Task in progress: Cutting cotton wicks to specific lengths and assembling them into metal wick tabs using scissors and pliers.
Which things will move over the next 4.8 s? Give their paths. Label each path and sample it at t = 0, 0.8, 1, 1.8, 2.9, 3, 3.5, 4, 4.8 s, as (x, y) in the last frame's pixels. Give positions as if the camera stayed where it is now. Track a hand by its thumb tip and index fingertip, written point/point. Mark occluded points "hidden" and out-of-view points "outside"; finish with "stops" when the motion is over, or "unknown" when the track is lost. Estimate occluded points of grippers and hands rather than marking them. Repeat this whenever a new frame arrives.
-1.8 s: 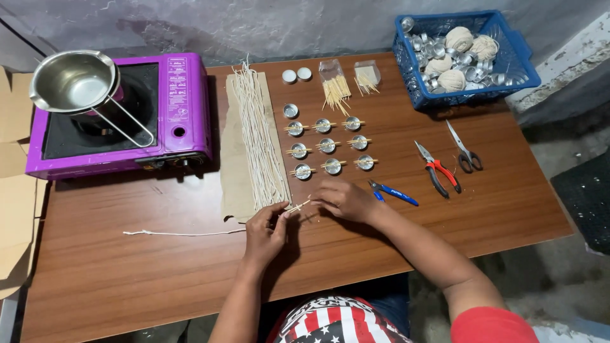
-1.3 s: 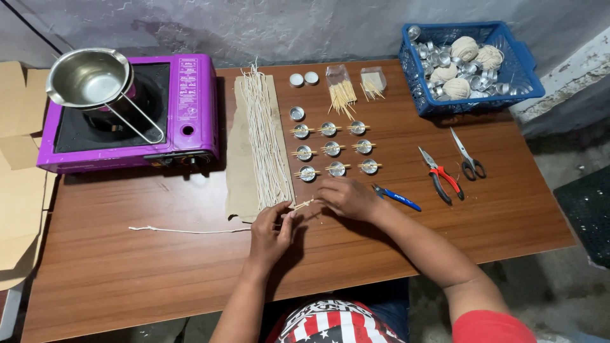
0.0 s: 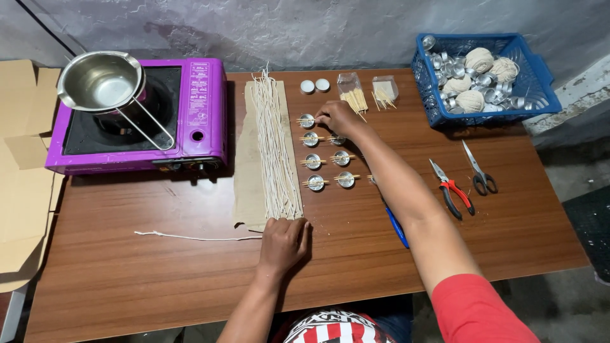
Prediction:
black-handled scissors: (478, 171) (478, 171) (478, 171) (478, 171) (490, 169) (495, 166) (505, 153) (371, 232) (323, 259)
long cotton wick: (207, 239) (207, 239) (207, 239) (216, 240) (230, 242) (231, 242) (235, 248) (241, 248) (242, 249)
left hand: (306, 224)/(306, 222) (305, 223)/(304, 221) (298, 224)/(297, 221) (278, 237)/(278, 234) (294, 238)/(290, 235) (294, 238)/(290, 235) (298, 236)/(294, 232) (301, 235)/(300, 234) (302, 243)/(302, 239)
right hand: (315, 123)/(316, 120) (355, 129)/(354, 126) (403, 156)/(400, 152) (456, 195)/(455, 189) (490, 186)/(495, 176) (497, 183)/(502, 172) (503, 163)/(511, 150) (369, 257)/(367, 237) (320, 275)/(317, 270)

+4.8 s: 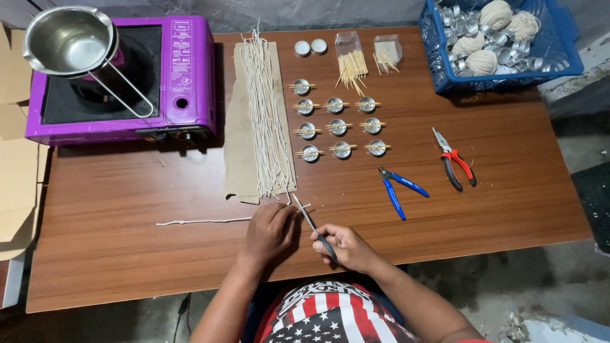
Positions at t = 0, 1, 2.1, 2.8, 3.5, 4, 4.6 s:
black-handled scissors: (315, 231) (313, 229) (425, 162) (498, 136) (492, 140) stops
long cotton wick: (234, 220) (235, 220) (212, 214) stops
left hand: (295, 214)/(295, 211) (296, 215)/(298, 213) (291, 200)/(291, 196) (313, 196)/(306, 198) (303, 189)/(304, 184) (291, 180)/(291, 177) (290, 181)/(290, 178)
right hand: (312, 246)/(310, 241) (311, 244)/(308, 240) (428, 187)/(429, 160) (502, 149)/(506, 140) (441, 121)/(443, 115) (344, 79)/(351, 77) (355, 74)/(362, 76)

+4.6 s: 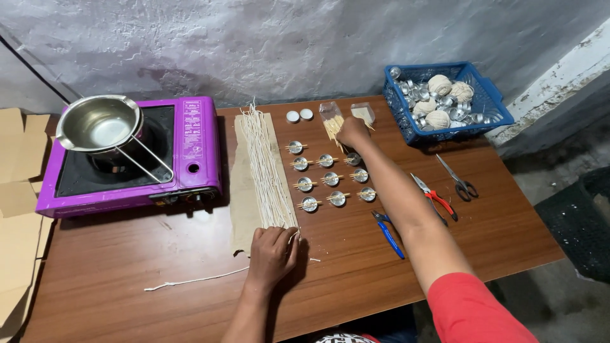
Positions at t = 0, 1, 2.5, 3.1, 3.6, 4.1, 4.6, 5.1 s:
pair of wooden toothpicks: (340, 143) (330, 211) (327, 247) (329, 248) (329, 250) (331, 250) (327, 246) (331, 249)
left hand: (296, 234)/(296, 231) (310, 241)/(305, 235) (326, 249)/(320, 235) (328, 252)/(321, 237) (327, 249)/(320, 239) (326, 248)/(318, 240) (324, 248)/(313, 236) (329, 253)/(330, 253)
right hand: (339, 136)/(345, 138) (339, 213)/(339, 215) (335, 255)/(333, 253) (335, 256)/(334, 254) (337, 259)/(334, 252) (338, 255)/(335, 251) stops

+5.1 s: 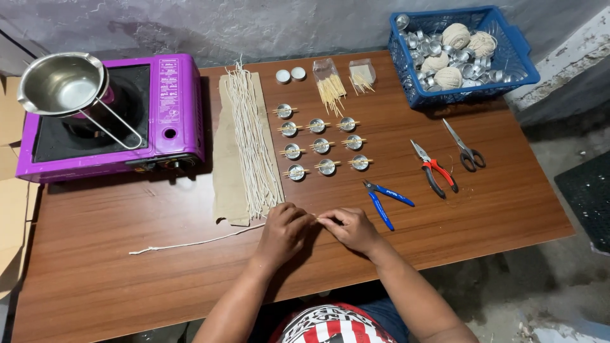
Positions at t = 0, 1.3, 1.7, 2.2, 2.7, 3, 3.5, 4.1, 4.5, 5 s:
pair of wooden toothpicks: (315, 217) (303, 215) (305, 215) (311, 217) (312, 219) (305, 215) (307, 215) (317, 237) (307, 226) (311, 226)
left hand: (312, 220)/(313, 221) (301, 217)/(302, 217) (304, 218)/(303, 219) (311, 222)/(308, 219) (312, 223)/(310, 219) (306, 219)/(305, 216) (307, 218)/(306, 214) (312, 238)/(310, 236) (305, 229)/(306, 227) (308, 227)/(309, 226)
right hand: (319, 219)/(317, 217) (458, 165)/(456, 164) (462, 184)/(460, 180) (328, 215)/(324, 207) (322, 218)/(318, 214) (321, 218)/(317, 212) (317, 221)/(314, 217) (319, 227)/(317, 228) (310, 227)/(310, 226) (314, 231)/(312, 229)

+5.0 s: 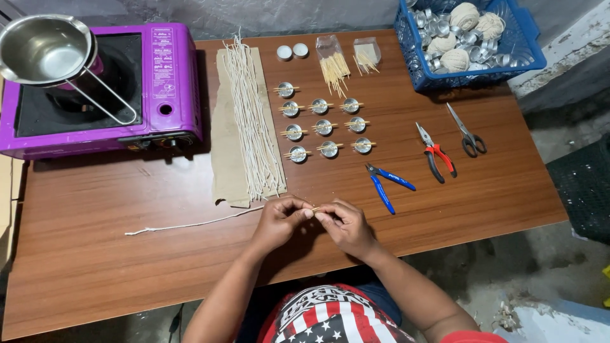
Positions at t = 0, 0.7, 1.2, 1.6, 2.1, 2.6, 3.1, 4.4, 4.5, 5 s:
pair of wooden toothpicks: (315, 210) (308, 209) (318, 220) (313, 215) (317, 216) (312, 216) (313, 207) (316, 215) (314, 223) (316, 224)
left hand: (312, 211)/(313, 210) (309, 212)/(310, 211) (315, 223)/(314, 223) (309, 222)/(309, 219) (314, 218)/(314, 217) (312, 221)/(312, 219) (310, 208)/(311, 204) (319, 220)/(319, 216) (317, 217)/(319, 215) (315, 218)/(315, 218)

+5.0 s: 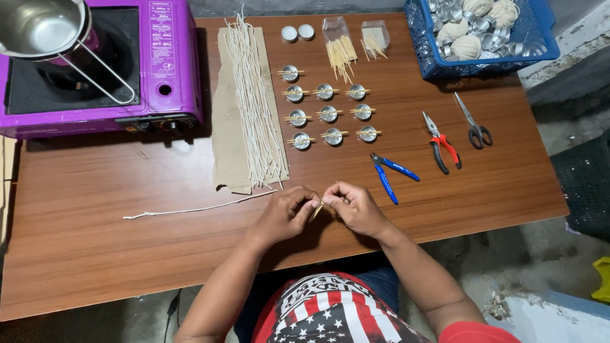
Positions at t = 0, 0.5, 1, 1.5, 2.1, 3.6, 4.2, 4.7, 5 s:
blue-handled wire cutters: (390, 171) (390, 171) (390, 171) (390, 171) (390, 171) (370, 214) (333, 217) stops
pair of wooden toothpicks: (317, 210) (314, 214) (324, 193) (320, 199) (322, 198) (314, 194) stops
left hand: (317, 203)/(317, 204) (318, 205)/(320, 203) (321, 200)/(321, 195) (319, 204)/(319, 200) (321, 203)/(322, 200) (315, 193)/(315, 191) stops
right hand: (324, 199)/(324, 203) (322, 200)/(320, 204) (330, 187)/(329, 189) (325, 190)/(326, 194) (326, 194)/(326, 195) (382, 215)/(359, 201) (346, 216)/(328, 214) stops

